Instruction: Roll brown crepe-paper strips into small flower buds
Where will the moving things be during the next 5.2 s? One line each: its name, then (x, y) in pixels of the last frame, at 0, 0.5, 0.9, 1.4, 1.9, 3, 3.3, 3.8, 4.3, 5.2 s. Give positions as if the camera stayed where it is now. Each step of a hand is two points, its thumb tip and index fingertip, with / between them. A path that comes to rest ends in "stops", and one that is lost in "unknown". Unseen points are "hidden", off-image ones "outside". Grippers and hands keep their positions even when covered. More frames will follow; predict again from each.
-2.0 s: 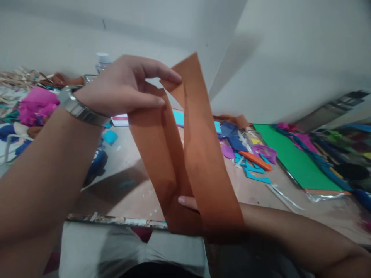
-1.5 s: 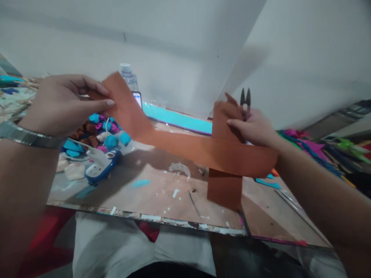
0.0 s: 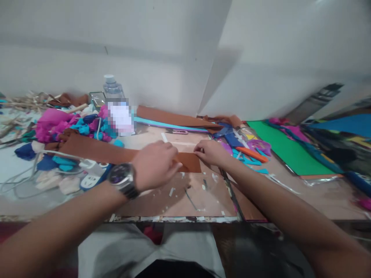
left hand: (181, 163)/(174, 159) (191, 174)/(190, 160) (192, 175)/(189, 161) (192, 175)/(189, 162) (192, 174)/(186, 165) (196, 182)/(194, 165) (196, 183)/(194, 164) (196, 183)/(193, 165) (195, 182)/(194, 165) (197, 186)/(195, 166)
right hand: (196, 152)/(195, 153) (195, 152)/(194, 153) (194, 154)/(194, 155) (194, 149)/(191, 150) (192, 157)/(190, 153) (192, 158)/(190, 157) (192, 157)/(190, 157) (193, 158)/(190, 158) (191, 159)/(191, 159) (190, 160)/(189, 156)

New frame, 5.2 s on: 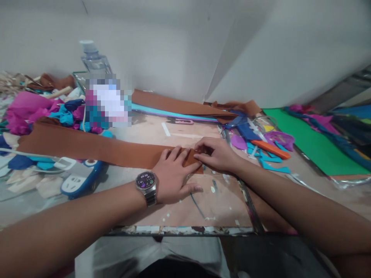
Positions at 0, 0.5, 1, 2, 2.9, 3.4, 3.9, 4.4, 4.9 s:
left hand: (205, 190)/(201, 163) (204, 186)/(199, 159) (205, 184)/(198, 155) (200, 187)/(192, 162) (187, 169)/(188, 156) (187, 168)/(188, 154) (185, 169)/(186, 159) (186, 169)/(187, 159) (186, 168)/(190, 159)

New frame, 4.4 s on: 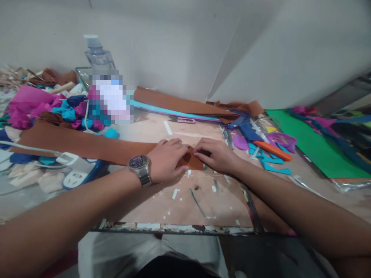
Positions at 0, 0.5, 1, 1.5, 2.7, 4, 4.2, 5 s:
left hand: (188, 167)/(188, 158) (187, 167)/(192, 157) (187, 169)/(192, 158) (187, 170)/(192, 157) (184, 162)/(191, 155) (183, 162)/(192, 159) (182, 162)/(191, 159) (184, 162)/(196, 154)
right hand: (196, 153)/(193, 155) (195, 153)/(192, 155) (196, 153)/(192, 155) (197, 154)/(192, 155) (198, 154)/(193, 155) (205, 151)/(194, 151) stops

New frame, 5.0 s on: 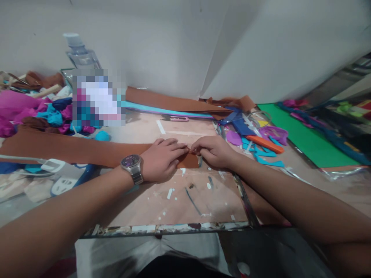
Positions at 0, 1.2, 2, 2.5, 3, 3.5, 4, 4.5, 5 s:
left hand: (178, 161)/(189, 152) (180, 163)/(184, 159) (187, 174)/(190, 163) (188, 176)/(191, 162) (188, 177)/(190, 163) (188, 177)/(190, 163) (190, 178)/(188, 164) (189, 174)/(187, 157) (188, 173)/(190, 155)

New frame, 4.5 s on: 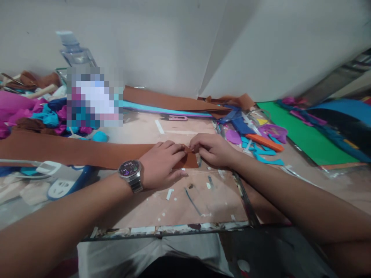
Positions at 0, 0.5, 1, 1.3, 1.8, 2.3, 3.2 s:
left hand: (188, 174)/(187, 157) (188, 173)/(189, 155) (188, 173)/(188, 153) (188, 172)/(189, 156) (185, 168)/(186, 158) (179, 154)/(183, 156) (186, 164)/(186, 155)

